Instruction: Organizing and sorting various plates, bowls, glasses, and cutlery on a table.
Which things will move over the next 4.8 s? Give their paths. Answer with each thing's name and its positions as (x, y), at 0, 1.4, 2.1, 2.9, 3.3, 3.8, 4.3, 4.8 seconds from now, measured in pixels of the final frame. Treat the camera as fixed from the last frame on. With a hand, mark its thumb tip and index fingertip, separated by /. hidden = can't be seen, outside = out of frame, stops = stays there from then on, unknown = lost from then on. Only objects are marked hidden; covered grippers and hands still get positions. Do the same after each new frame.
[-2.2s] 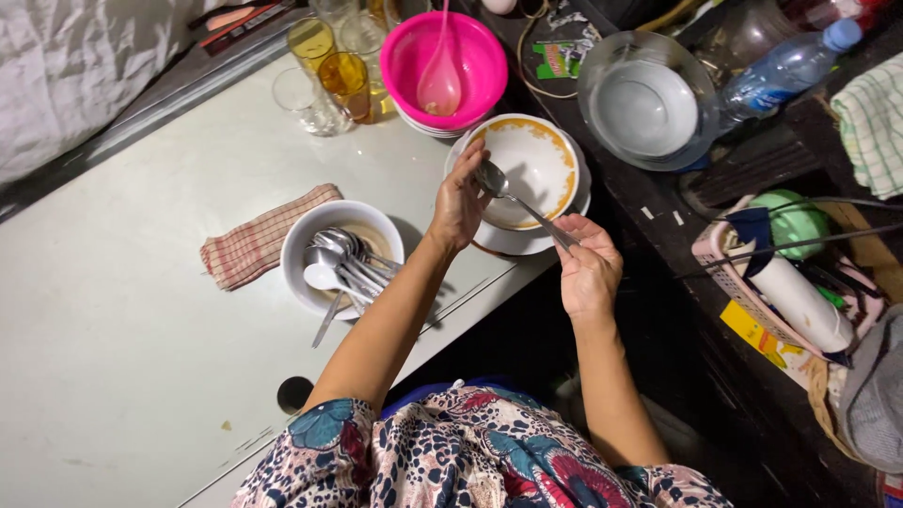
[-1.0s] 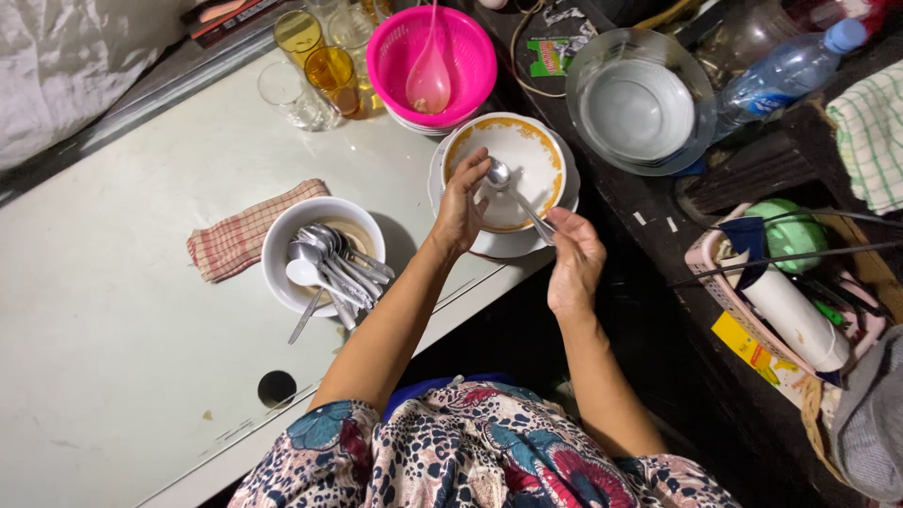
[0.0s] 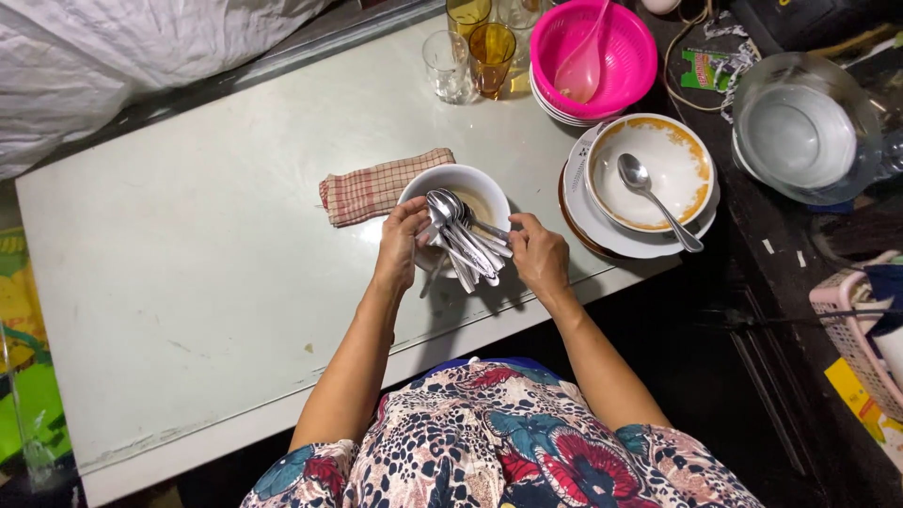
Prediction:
metal spoon with patterned handle: (480, 226) (479, 226) (475, 234) (490, 244) (533, 253) (613, 235) (625, 227) (641, 207)
left hand: (422, 212)/(424, 200) (407, 194)/(430, 184) (402, 194)/(426, 177) (433, 193)/(446, 169) (474, 188)/(492, 178) (592, 162)/(605, 147) (636, 178)/(629, 165) (564, 174)/(572, 152)
right hand: (510, 234)/(513, 218) (535, 255)/(529, 237) (522, 268)/(520, 251) (539, 268)/(539, 248) (575, 289)/(576, 269) (627, 293)/(632, 277) (626, 274)/(632, 262) (633, 266)/(651, 252)

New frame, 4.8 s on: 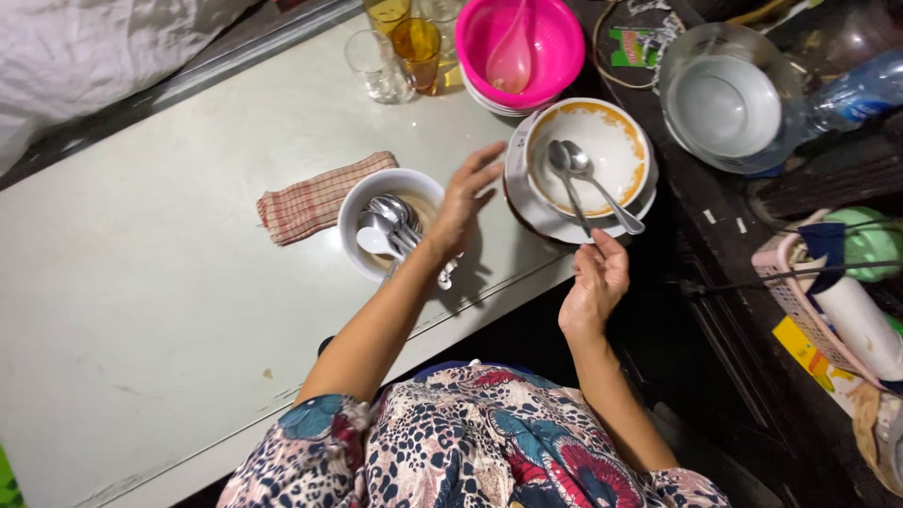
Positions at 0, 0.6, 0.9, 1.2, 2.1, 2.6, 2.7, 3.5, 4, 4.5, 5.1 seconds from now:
white plastic spoon: (389, 250) (389, 250) (392, 265) (402, 253) (467, 242) (551, 209) (558, 201) (560, 194) stops
metal spoon with slim ornate handle: hidden hidden hidden hidden hidden hidden hidden hidden (406, 245) (418, 238) (434, 230)
left hand: (494, 167)/(502, 144) (370, 226)/(376, 215) (370, 228)/(371, 216) (370, 227)/(366, 215) (415, 195)/(441, 190) (471, 156)/(500, 153) (484, 149)/(512, 144) (375, 193)/(393, 181) (349, 221)/(362, 208) (361, 218)/(371, 208) (362, 204)/(387, 193)
right hand: (578, 249)/(593, 234) (431, 274)/(428, 265) (420, 276)/(424, 268) (440, 266)/(446, 264) (506, 271)/(504, 260) (583, 244)/(585, 233) (590, 239)/(593, 230) (501, 240)/(502, 229) (419, 266)/(423, 250) (437, 250)/(445, 248) (465, 243)/(461, 243)

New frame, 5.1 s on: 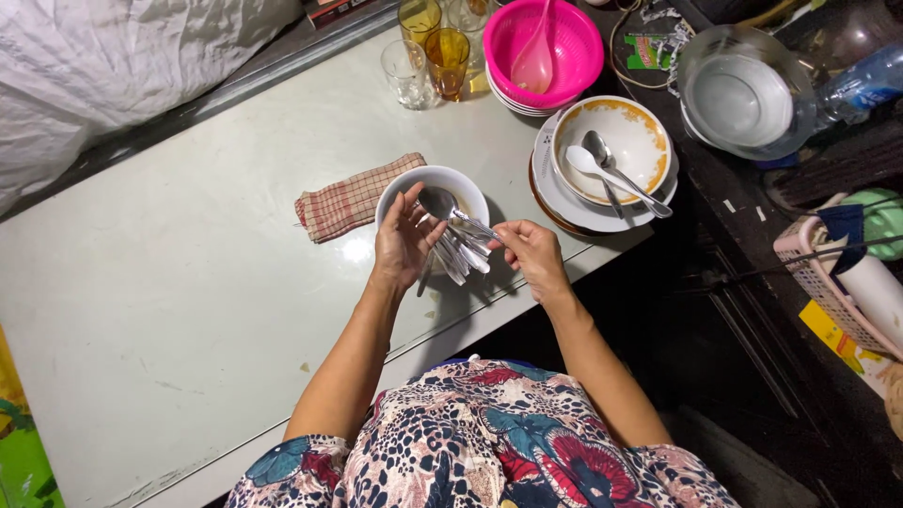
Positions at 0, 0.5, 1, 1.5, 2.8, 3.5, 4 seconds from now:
metal spoon with slim ornate handle: (468, 219) (494, 213) (524, 222) (562, 195) (615, 162) stops
left hand: (399, 193)/(422, 183) (415, 183)/(444, 179) (467, 190)/(469, 160) (494, 146)/(511, 132) (401, 180)/(413, 167) (394, 217)/(402, 208) (381, 202)/(411, 193)
right hand: (500, 231)/(495, 232) (530, 251)/(526, 234) (555, 250)/(557, 229) (594, 229)/(595, 214) (508, 209)/(507, 195) (457, 230)/(462, 229) (473, 242)/(466, 242)

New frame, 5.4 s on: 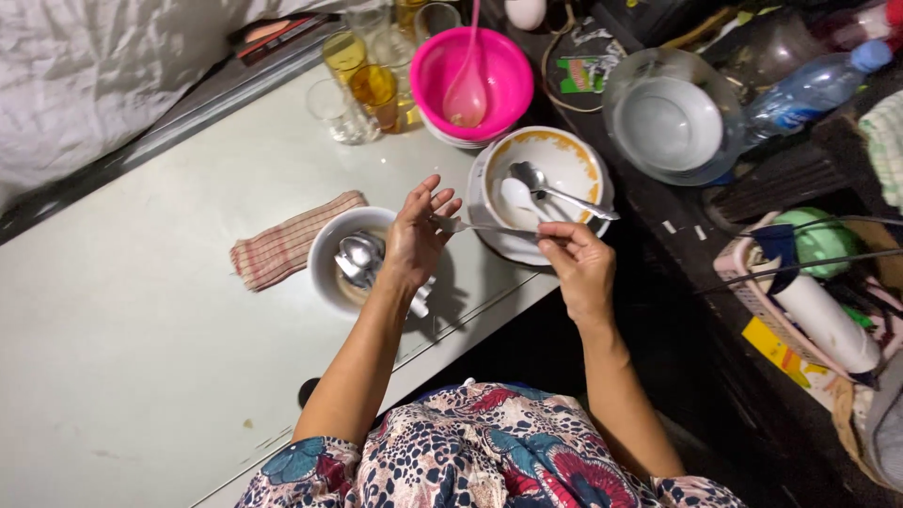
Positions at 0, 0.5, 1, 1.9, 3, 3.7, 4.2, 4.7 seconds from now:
metal fork with plain handle: (487, 229) (557, 182) (546, 172) (562, 188) stops
metal spoon with long handle: hidden hidden hidden (389, 273) (419, 254) (448, 237) (481, 222) (549, 193)
left hand: (423, 191)/(435, 178) (499, 150)/(506, 139) (472, 154)/(489, 143) (342, 257)/(357, 246) (337, 231)/(371, 213) (378, 204)/(403, 186) (415, 182)/(439, 175) (483, 153)/(507, 148)
right hand: (543, 242)/(544, 228) (600, 191)/(602, 173) (590, 186)/(589, 169) (400, 289)/(403, 276) (477, 274)/(472, 262) (503, 268)/(501, 250) (536, 243)/(537, 231) (604, 219)/(602, 204)

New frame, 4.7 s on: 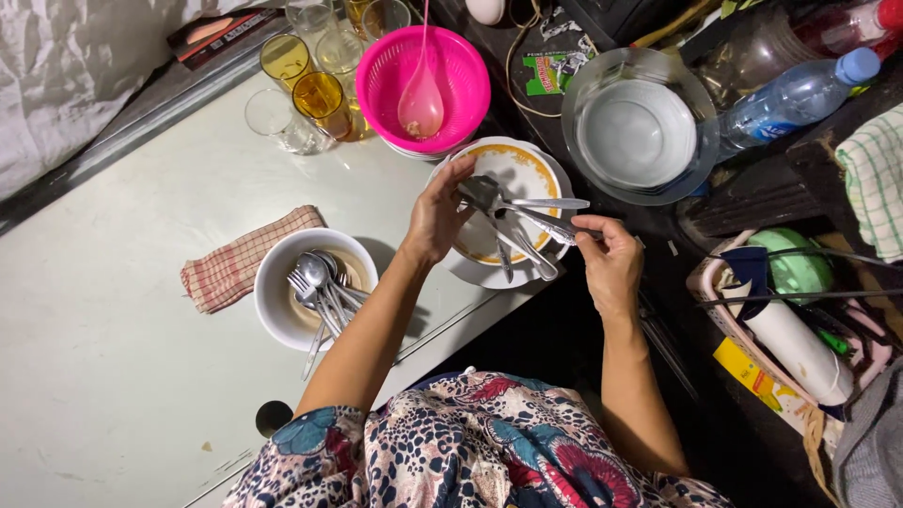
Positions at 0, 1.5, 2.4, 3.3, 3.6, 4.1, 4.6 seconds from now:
metal tablespoon: hidden hidden (361, 276) (365, 291) (383, 276) (437, 250) (488, 238)
left hand: (446, 165)/(473, 159) (290, 275)/(303, 262) (318, 276)/(329, 264) (315, 255)/(334, 239) (324, 243)/(346, 228) (384, 218)/(387, 212) (434, 212)/(433, 183)
right hand: (575, 234)/(573, 219) (370, 305)/(366, 297) (380, 278)/(380, 263) (403, 285)/(397, 274) (448, 280)/(441, 268) (488, 271)/(480, 255) (524, 264)/(524, 246)

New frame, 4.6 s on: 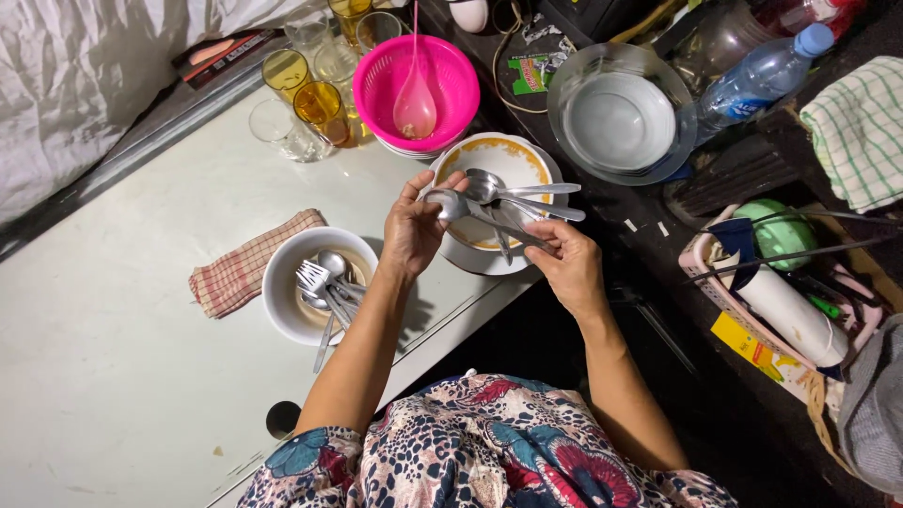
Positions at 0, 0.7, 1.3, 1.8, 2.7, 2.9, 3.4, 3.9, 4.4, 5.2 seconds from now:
metal fork: (330, 296) (330, 296) (344, 293) (354, 290) (371, 277) (372, 270) (410, 264) (471, 242) (491, 224) (493, 212)
left hand: (435, 204)/(432, 175) (447, 175)/(463, 162) (331, 228)/(346, 212) (314, 281)/(321, 268) (309, 257)/(331, 241) (304, 252)/(328, 236) (347, 230)/(365, 215) (410, 186)/(427, 177) (440, 177)/(458, 167) (313, 265)/(327, 253)
right hand: (525, 249)/(524, 233) (528, 249)/(526, 234) (436, 266)/(433, 254) (372, 302)/(372, 288) (414, 280)/(407, 280) (430, 287)/(423, 276) (461, 290)/(457, 283) (511, 255)/(508, 248) (522, 253)/(517, 240) (382, 297)/(383, 289)

